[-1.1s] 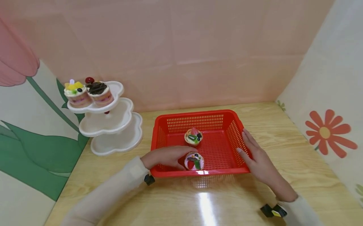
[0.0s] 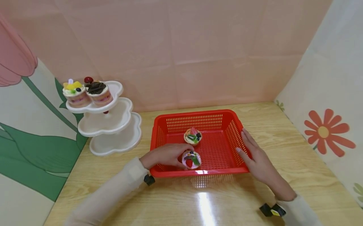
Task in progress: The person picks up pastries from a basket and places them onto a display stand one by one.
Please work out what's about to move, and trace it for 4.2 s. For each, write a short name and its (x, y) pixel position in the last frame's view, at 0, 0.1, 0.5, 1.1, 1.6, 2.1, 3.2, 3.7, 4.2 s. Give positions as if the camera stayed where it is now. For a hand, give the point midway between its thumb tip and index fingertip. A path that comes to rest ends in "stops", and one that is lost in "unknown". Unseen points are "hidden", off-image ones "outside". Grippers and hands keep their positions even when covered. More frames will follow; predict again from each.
pink strawberry-topped pastry: (192, 160) (192, 160) (192, 160) (191, 157) (190, 150) (187, 140) (170, 132) (158, 132) (149, 132)
left hand: (198, 162) (198, 162) (198, 162) (198, 158) (198, 152) (195, 141) (178, 134) (166, 133) (157, 132)

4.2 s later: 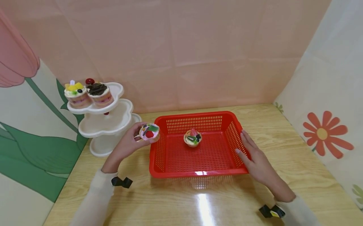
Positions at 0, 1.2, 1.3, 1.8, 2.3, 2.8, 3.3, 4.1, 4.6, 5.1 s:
pink strawberry-topped pastry: (149, 132) (122, 131) (120, 130) (109, 127) (98, 125) (92, 124) stops
left hand: (157, 132) (130, 130) (128, 129) (116, 126) (105, 124) (98, 122) (94, 121) (93, 123) (90, 129) (107, 140)

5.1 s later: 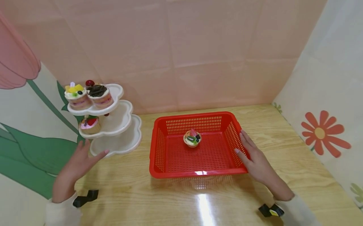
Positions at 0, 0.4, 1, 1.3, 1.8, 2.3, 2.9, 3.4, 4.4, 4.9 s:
left hand: (107, 141) (119, 150) (147, 140) (157, 135) (168, 127) (183, 113) (194, 117) (199, 126) (200, 137) (200, 140)

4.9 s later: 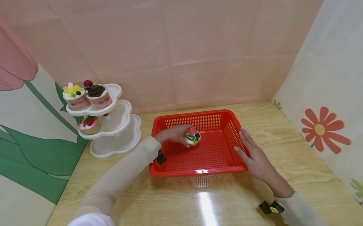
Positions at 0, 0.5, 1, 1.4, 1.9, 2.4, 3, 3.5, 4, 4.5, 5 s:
cream fruit tart with kiwi: (192, 137) (192, 137) (192, 137) (192, 138) (193, 137) (192, 131) (187, 121) (185, 117) (171, 114) (149, 116) (132, 117)
left hand: (199, 138) (199, 139) (199, 139) (199, 139) (200, 138) (199, 133) (195, 124) (193, 120) (179, 116) (159, 119) (142, 118)

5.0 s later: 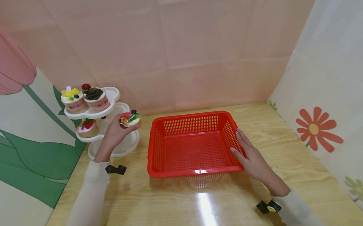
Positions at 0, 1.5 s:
cream fruit tart with kiwi: (130, 119) (114, 120)
left hand: (140, 120) (120, 119)

